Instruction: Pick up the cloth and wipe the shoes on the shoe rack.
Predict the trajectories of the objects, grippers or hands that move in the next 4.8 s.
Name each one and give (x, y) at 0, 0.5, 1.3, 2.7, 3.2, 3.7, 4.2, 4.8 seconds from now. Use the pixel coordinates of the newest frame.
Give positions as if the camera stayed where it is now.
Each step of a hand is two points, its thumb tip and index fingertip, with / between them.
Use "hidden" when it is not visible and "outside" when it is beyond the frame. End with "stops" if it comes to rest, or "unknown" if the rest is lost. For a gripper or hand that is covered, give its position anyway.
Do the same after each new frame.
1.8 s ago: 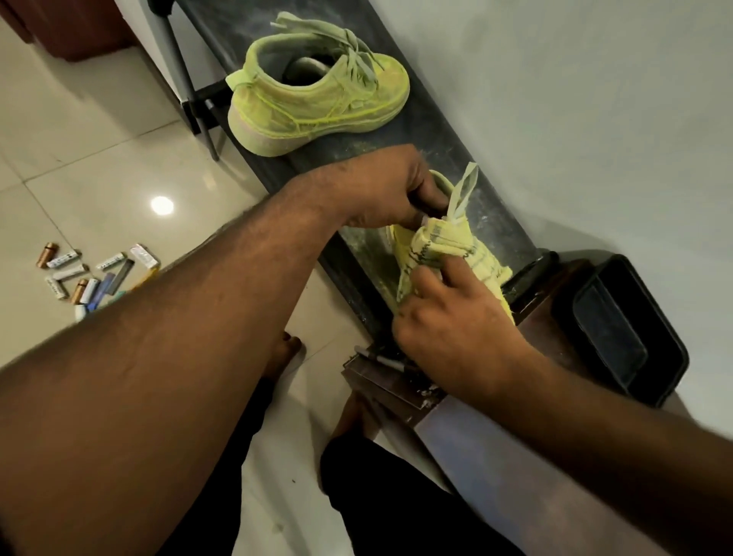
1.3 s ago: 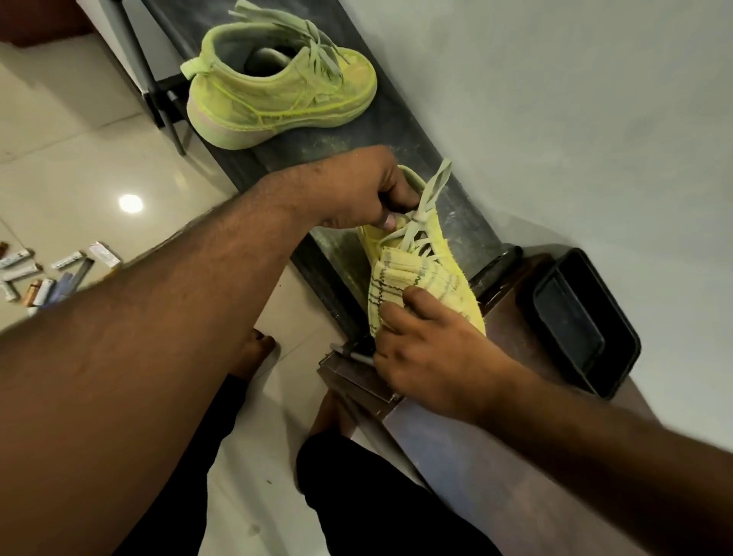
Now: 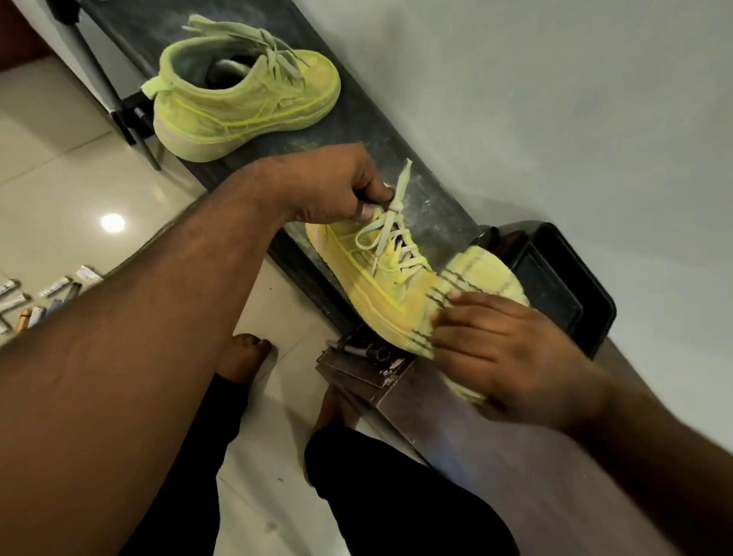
neon yellow sneaker: (380, 273) (380, 275) (371, 273) (369, 279) (372, 280) (375, 274) (378, 265) (362, 230)
yellow checked cloth: (472, 292) (459, 297) (433, 304) (433, 331) (458, 305) (489, 310) (474, 298) (404, 262)
left hand: (371, 214)/(391, 197) (364, 220)/(389, 206) (365, 217)/(388, 199) (367, 214)/(400, 197) (361, 217)/(396, 202) (400, 186)/(377, 202) (408, 189)/(381, 204) (379, 159)/(380, 167)
right hand: (444, 357)/(431, 350) (471, 329)/(442, 294) (426, 337)/(411, 328) (437, 331)/(393, 315) (463, 309)/(424, 293) (482, 314)/(475, 284) (477, 290)/(477, 262) (395, 282)/(402, 224)

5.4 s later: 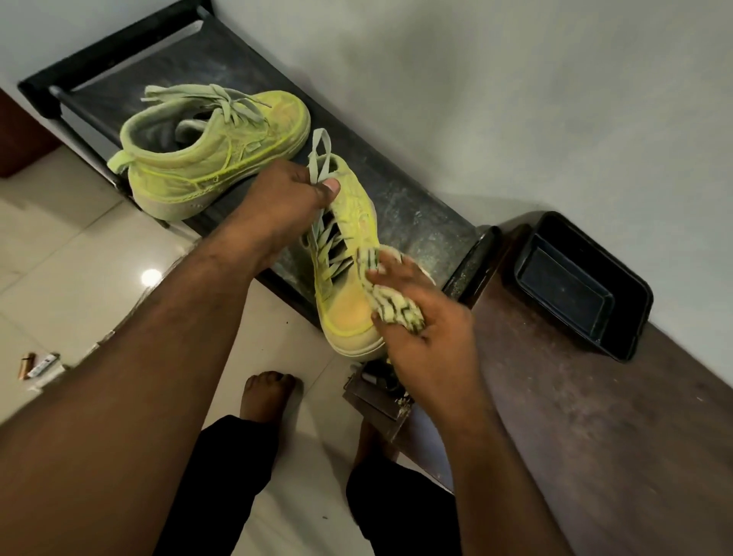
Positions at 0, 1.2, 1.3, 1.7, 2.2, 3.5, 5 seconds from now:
neon yellow sneaker: (346, 254) (350, 268) (347, 269) (360, 317) (344, 322) (359, 322) (368, 316)
yellow checked cloth: (389, 296) (390, 334) (376, 407) (426, 319) (391, 332) (431, 258) (463, 281)
left hand: (338, 178)/(344, 189) (349, 194)/(360, 209) (344, 192)/(356, 207) (401, 211)/(404, 231) (403, 211)/(378, 249) (370, 197)/(376, 237) (372, 220)/(378, 237)
right hand: (378, 320)/(364, 273) (382, 382)/(365, 342) (387, 459)/(358, 423) (430, 377)/(395, 344) (405, 385)/(364, 353) (390, 290)/(381, 211) (420, 296)/(413, 236)

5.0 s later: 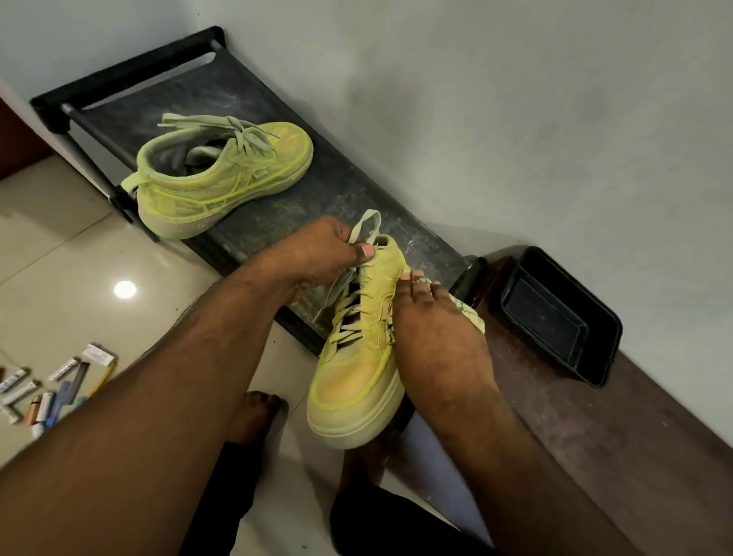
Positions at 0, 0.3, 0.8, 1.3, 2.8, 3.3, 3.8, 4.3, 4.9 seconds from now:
neon yellow sneaker: (364, 338) (365, 340) (364, 333) (373, 334) (351, 331) (361, 329) (348, 328) (354, 331) (353, 324)
yellow checked cloth: (456, 307) (439, 333) (399, 330) (409, 348) (374, 331) (405, 293) (386, 327) (397, 323) (408, 300)
left hand: (372, 247)/(376, 262) (376, 250)/(380, 264) (368, 251)/(370, 261) (352, 203)/(366, 240) (351, 246)/(355, 252) (346, 260)/(350, 253) (344, 259)/(344, 255) (349, 260)/(349, 254) (343, 260)/(345, 254)
right hand: (416, 320)/(410, 264) (407, 361)/(393, 285) (409, 335)/(390, 268) (414, 353)/(405, 282) (385, 356)/(347, 310) (413, 319)/(388, 276) (394, 343)/(366, 314) (407, 327)/(376, 304) (415, 311)/(390, 278)

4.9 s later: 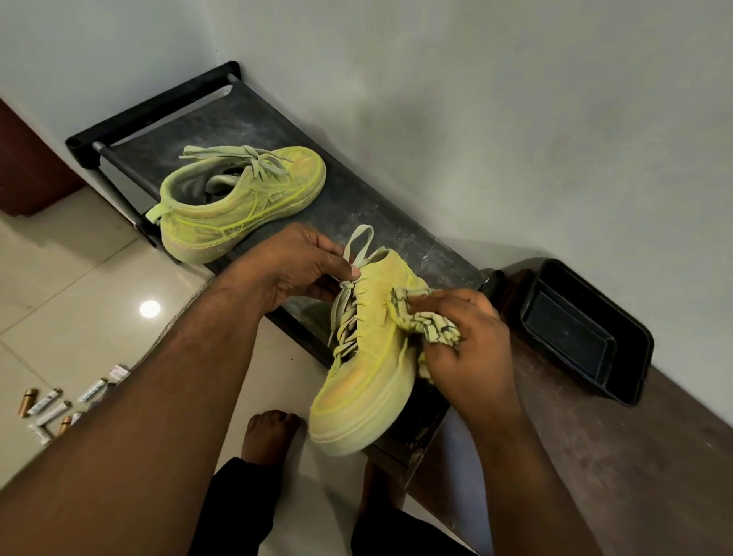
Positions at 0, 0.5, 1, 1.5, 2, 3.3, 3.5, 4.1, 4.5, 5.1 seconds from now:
neon yellow sneaker: (369, 344) (369, 343) (370, 347) (371, 348) (357, 334) (358, 332) (355, 332) (360, 332) (364, 336) (366, 340)
yellow checked cloth: (424, 319) (420, 337) (421, 338) (417, 330) (411, 302) (418, 298) (411, 323) (422, 295) (429, 307) (409, 300)
left hand: (357, 279)/(359, 274) (357, 277)/(358, 274) (363, 278)/(362, 274) (360, 278)/(360, 275) (340, 277)/(342, 276) (340, 277)/(342, 274) (338, 277)/(339, 273) (340, 277)/(344, 273) (349, 275)/(348, 273) (353, 275)/(353, 273)
right hand: (431, 330)/(405, 296) (433, 346)/(406, 319) (432, 346)/(408, 317) (428, 335)/(403, 305) (420, 325)/(398, 287) (429, 320)/(412, 281) (426, 338)/(399, 310) (434, 320)/(410, 282) (438, 314)/(414, 284) (417, 322)/(392, 282)

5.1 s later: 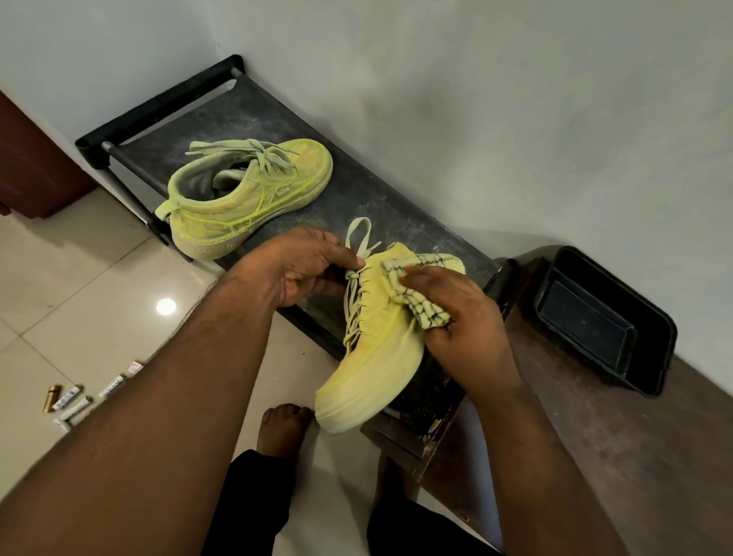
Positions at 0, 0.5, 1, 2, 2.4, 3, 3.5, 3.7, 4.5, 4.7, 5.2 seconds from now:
neon yellow sneaker: (376, 332) (385, 334) (387, 346) (387, 343) (385, 338) (385, 345) (387, 338) (390, 335) (371, 266) (369, 271) (367, 264)
yellow checked cloth: (419, 291) (444, 283) (415, 295) (419, 284) (418, 283) (416, 287) (444, 271) (439, 274) (430, 284) (426, 281) (431, 278)
left hand: (362, 267)/(362, 265) (371, 268)/(375, 266) (384, 271)/(382, 271) (380, 271)/(380, 270) (378, 270)/(378, 270) (386, 272)/(382, 270) (386, 270)/(380, 271) (391, 265)/(378, 258) (398, 298)/(370, 186) (382, 313)/(379, 202) (347, 314)/(378, 200)
right hand: (427, 314)/(401, 273) (453, 312)/(434, 264) (429, 318)/(405, 283) (425, 301)/(410, 272) (433, 305)/(413, 270) (428, 318)/(402, 278) (448, 308)/(435, 255) (448, 317)/(427, 259) (428, 334)/(433, 266) (409, 333)/(414, 264) (428, 318)/(422, 249)

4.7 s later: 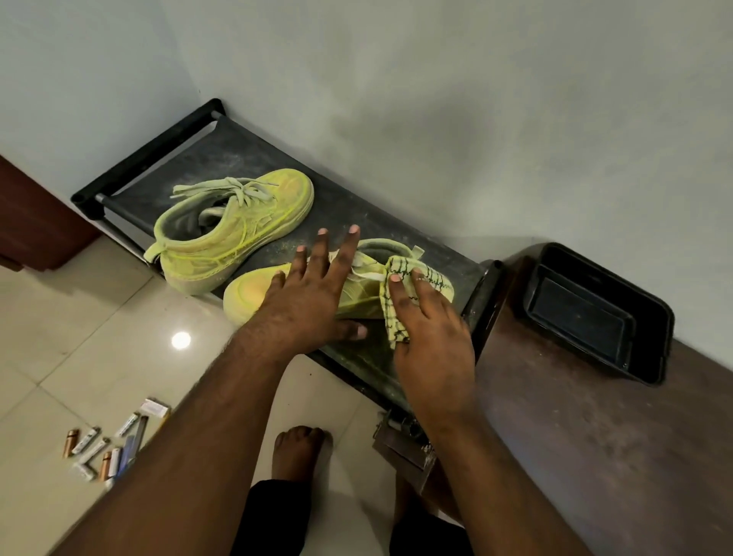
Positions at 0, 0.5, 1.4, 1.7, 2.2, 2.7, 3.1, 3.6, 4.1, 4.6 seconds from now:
neon yellow sneaker: (353, 289) (352, 282) (350, 284) (355, 276) (340, 266) (341, 278) (339, 275) (326, 270) (335, 268) (344, 269)
yellow checked cloth: (410, 292) (414, 289) (419, 279) (426, 281) (379, 277) (394, 274) (396, 276) (374, 275) (342, 281) (402, 268)
left hand: (370, 328)/(354, 223) (338, 333)/(355, 220) (342, 355)/(318, 254) (327, 341)/(318, 241) (322, 335)/(318, 243) (315, 345)/(317, 248) (307, 345)/(306, 244) (263, 314)/(293, 243) (235, 304)/(263, 247) (264, 325)/(274, 237)
right hand: (399, 345)/(396, 278) (417, 329)/(401, 262) (401, 317)/(390, 254) (405, 326)/(398, 261) (329, 314)/(333, 254) (355, 295)/(354, 246) (367, 306)/(356, 251) (344, 311)/(337, 257) (312, 315)/(307, 269) (375, 305)/(374, 249)

